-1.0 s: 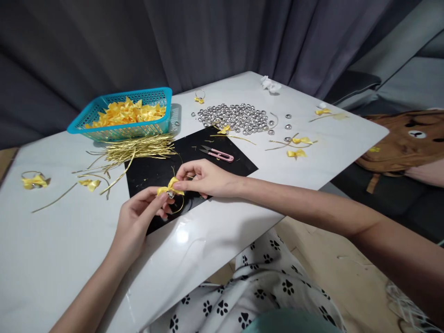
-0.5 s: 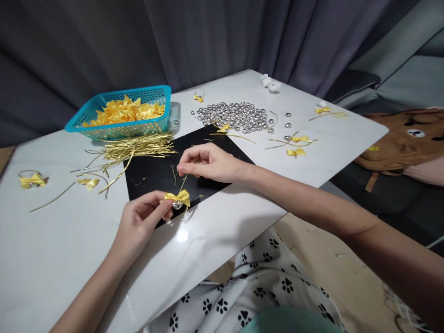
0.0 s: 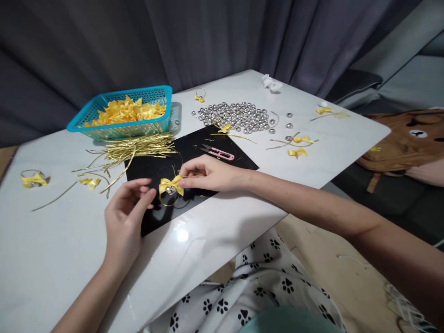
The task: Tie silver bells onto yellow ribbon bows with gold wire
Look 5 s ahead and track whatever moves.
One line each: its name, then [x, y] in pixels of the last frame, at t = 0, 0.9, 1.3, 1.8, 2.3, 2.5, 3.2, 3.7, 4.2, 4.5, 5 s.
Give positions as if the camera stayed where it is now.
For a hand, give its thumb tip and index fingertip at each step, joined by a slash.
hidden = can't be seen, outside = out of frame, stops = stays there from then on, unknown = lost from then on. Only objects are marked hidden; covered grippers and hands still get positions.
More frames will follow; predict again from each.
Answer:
yellow ribbon bow with silver bell and gold wire: [171, 187] [174, 194] [166, 189] [171, 194] [168, 193] [168, 192] [170, 194] [171, 194] [170, 192] [171, 193] [174, 196]
left hand: [156, 189]/[150, 182] [175, 191]/[173, 190] [166, 190]/[163, 188] [168, 193]/[167, 193] [163, 190]/[163, 192] [164, 190]/[163, 193] [167, 193]/[163, 199] [169, 192]/[165, 200] [167, 193]/[165, 200] [170, 194]/[168, 199] [176, 196]/[175, 192]
right hand: [175, 187]/[182, 188] [188, 142]/[181, 146] [172, 200]/[183, 197] [176, 191]/[184, 190] [176, 200]/[183, 197] [179, 193]/[182, 195] [190, 150]/[174, 147] [192, 131]/[185, 117] [173, 203]/[177, 196] [168, 204]/[171, 200] [180, 200]/[174, 182]

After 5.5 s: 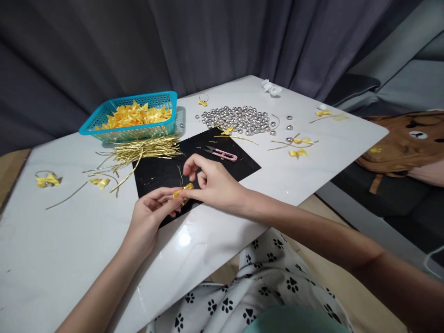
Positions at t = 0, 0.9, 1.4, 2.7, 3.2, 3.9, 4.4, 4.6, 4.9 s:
yellow ribbon bow with silver bell and gold wire: [183, 191] [181, 194] [171, 187] [180, 192] [179, 190] [177, 190] [179, 188] [181, 195] hidden
left hand: [185, 197]/[183, 191] [183, 190]/[178, 191] [172, 183]/[168, 187] [179, 188]/[176, 192] [181, 189]/[178, 184] [168, 191]/[173, 185] [173, 186]/[173, 182] [179, 190]/[176, 191] [181, 207]/[182, 210]
right hand: [180, 193]/[186, 178] [179, 194]/[183, 190] [191, 194]/[192, 195] [182, 180]/[187, 182] [183, 204]/[181, 207] [188, 197]/[185, 201] [185, 197]/[184, 201] [182, 190]/[189, 193] [170, 201]/[176, 201]

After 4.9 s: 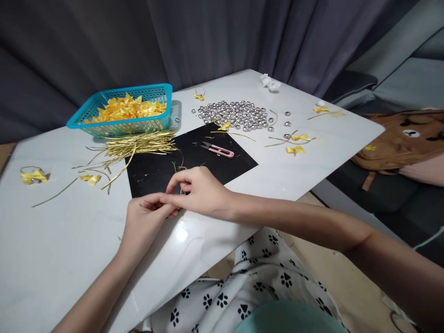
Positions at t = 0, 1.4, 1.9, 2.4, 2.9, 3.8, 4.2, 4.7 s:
yellow ribbon bow with silver bell and gold wire: hidden [181, 194] [174, 189] [170, 186] [184, 195] [171, 186] [175, 189] [180, 193]
left hand: [176, 204]/[177, 208] [176, 187]/[179, 187] [172, 184]/[171, 185] [167, 181]/[167, 182] [182, 190]/[182, 193] [169, 183]/[168, 183] [174, 185]/[172, 185] [180, 190]/[177, 188]
right hand: [164, 198]/[170, 198] [165, 179]/[173, 181] [174, 176]/[179, 179] [185, 185]/[186, 192] [171, 169]/[175, 174] [173, 204]/[168, 206] [175, 178]/[179, 179] [171, 182]/[176, 186]

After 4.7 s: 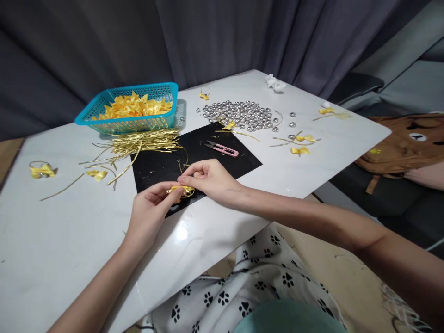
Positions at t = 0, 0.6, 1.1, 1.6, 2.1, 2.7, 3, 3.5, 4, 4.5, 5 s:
yellow ribbon bow with silver bell and gold wire: [185, 191] [175, 185] [186, 189] [172, 182] [175, 181] [177, 186] [181, 189] [183, 189] stops
left hand: [185, 188]/[182, 185] [179, 183]/[177, 182] [188, 187]/[184, 187] [175, 181]/[171, 180] [173, 179]/[171, 178] [176, 185]/[173, 185] [180, 186]/[177, 185] [183, 189]/[180, 189] [183, 190]/[179, 187] [184, 190]/[180, 190] [183, 191]/[180, 191]
right hand: [176, 180]/[181, 184] [181, 184]/[185, 188] [173, 166]/[179, 168] [176, 184]/[179, 188] [182, 194]/[179, 196] [177, 194]/[187, 193] [177, 178]/[179, 180] [176, 180]/[182, 182] [178, 178]/[178, 183] [174, 174]/[181, 180] [165, 153]/[174, 154]

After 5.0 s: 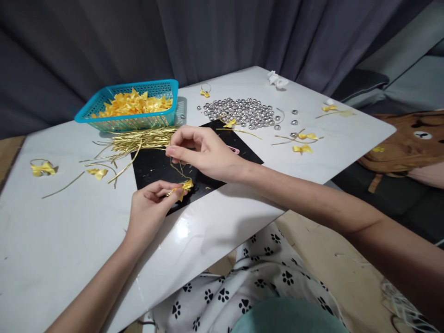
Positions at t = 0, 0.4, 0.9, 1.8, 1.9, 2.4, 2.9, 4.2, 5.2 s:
left hand: [184, 189]/[180, 190] [184, 186]/[183, 188] [177, 179]/[180, 186] [189, 183]/[188, 197] [187, 182]/[187, 193] [181, 179]/[181, 191] [183, 180]/[183, 189] [187, 185]/[186, 189] [185, 182]/[183, 187]
right hand: [165, 151]/[174, 152] [202, 72]/[203, 91] [213, 128]/[224, 143] [197, 186]/[203, 190] [200, 181]/[206, 185] [245, 123]/[248, 134] [192, 183]/[193, 187] [191, 186]/[191, 184] [243, 115]/[242, 123]

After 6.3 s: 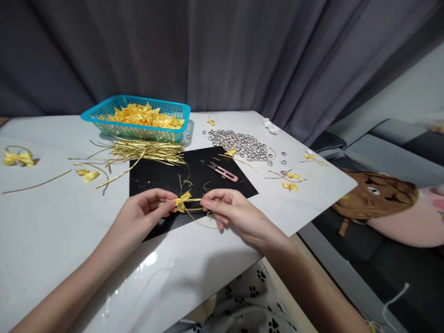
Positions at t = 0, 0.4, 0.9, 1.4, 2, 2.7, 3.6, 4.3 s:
yellow ribbon bow with silver bell and gold wire: [182, 202] [183, 207] [180, 201] [180, 205] [181, 205] [175, 201] [177, 206] [183, 212]
left hand: [183, 201]/[177, 201] [178, 204]/[177, 211] [179, 203]/[174, 202] [181, 201]/[179, 201] [181, 200]/[176, 202] [174, 195]/[168, 196] [177, 202]/[172, 198] [182, 204]/[179, 205]
right hand: [200, 201]/[202, 205] [201, 205]/[202, 209] [197, 196]/[195, 198] [182, 205]/[184, 210] [182, 210]/[184, 218] [184, 215]/[188, 221] [184, 199]/[188, 201] [183, 188]/[185, 192]

